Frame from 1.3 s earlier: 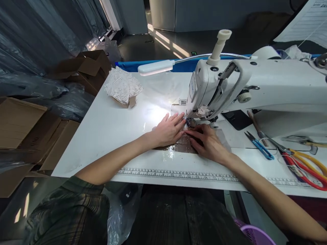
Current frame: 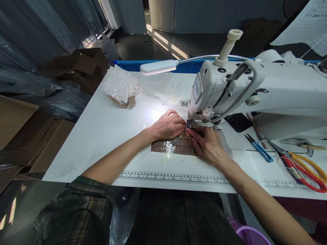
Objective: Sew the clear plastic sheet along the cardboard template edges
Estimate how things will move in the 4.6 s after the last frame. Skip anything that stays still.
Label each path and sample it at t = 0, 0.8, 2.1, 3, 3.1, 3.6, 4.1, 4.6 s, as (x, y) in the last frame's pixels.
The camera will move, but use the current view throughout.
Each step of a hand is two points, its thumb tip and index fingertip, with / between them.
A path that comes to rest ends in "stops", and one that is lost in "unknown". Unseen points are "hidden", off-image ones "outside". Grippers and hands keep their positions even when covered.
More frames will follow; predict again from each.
clear plastic sheet: (186, 128) (184, 128) (187, 156) (178, 145) (180, 161) (173, 136) (180, 133) (186, 142)
left hand: (183, 128)/(186, 130) (181, 122)/(178, 118) (187, 149)/(183, 152) (183, 136)/(178, 133) (192, 154)/(184, 145) (167, 121)/(168, 119) unknown
right hand: (192, 141)/(188, 131) (196, 143)/(189, 133) (194, 172)/(189, 150) (193, 147)/(186, 154) (187, 162)/(177, 160) (189, 139)/(190, 142) (192, 135)/(191, 137) (193, 141)/(194, 141)

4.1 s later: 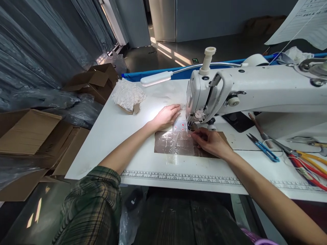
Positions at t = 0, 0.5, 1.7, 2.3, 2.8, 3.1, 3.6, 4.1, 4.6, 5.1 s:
clear plastic sheet: (181, 135) (186, 143) (176, 143) (183, 149) (187, 143) stops
right hand: (192, 136)/(192, 139) (193, 142)/(195, 142) (190, 148)/(186, 146) (191, 152)/(185, 149) (195, 141)/(188, 136) stops

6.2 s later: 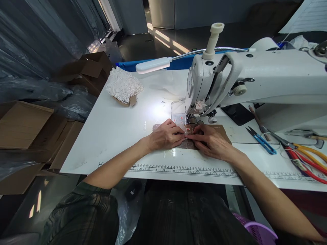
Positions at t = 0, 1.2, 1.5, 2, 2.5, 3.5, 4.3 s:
clear plastic sheet: (185, 141) (184, 138) (185, 132) stops
left hand: (184, 140)/(183, 139) (184, 133)/(185, 126) (185, 128)/(186, 122) (184, 128)/(187, 123) (185, 129)/(187, 122) (180, 139)/(185, 138) (180, 141)/(185, 138)
right hand: (196, 142)/(185, 138) (195, 140)/(186, 136) (194, 136)/(186, 132) stops

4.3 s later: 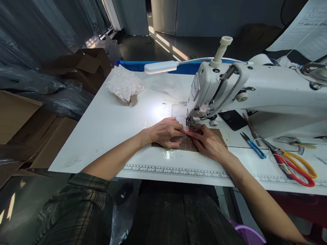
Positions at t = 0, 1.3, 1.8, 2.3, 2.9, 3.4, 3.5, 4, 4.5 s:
clear plastic sheet: (186, 133) (183, 118) (182, 112) (181, 111) (180, 109) (175, 114) (174, 115) (172, 118) (170, 117)
blue thread snips: (254, 146) (254, 146) (254, 146) (254, 146) (254, 146) (252, 144) (253, 143) (194, 137) (185, 127)
left hand: (180, 142)/(184, 140) (183, 137)/(185, 129) (183, 136)/(185, 125) (183, 135)/(185, 122) (181, 133)/(184, 117) (170, 130)/(174, 121) (168, 130)/(172, 123) (166, 128)/(163, 130) (166, 127)/(163, 131)
right hand: (193, 139)/(185, 134) (192, 135)/(187, 128) (199, 129)/(193, 127) unknown

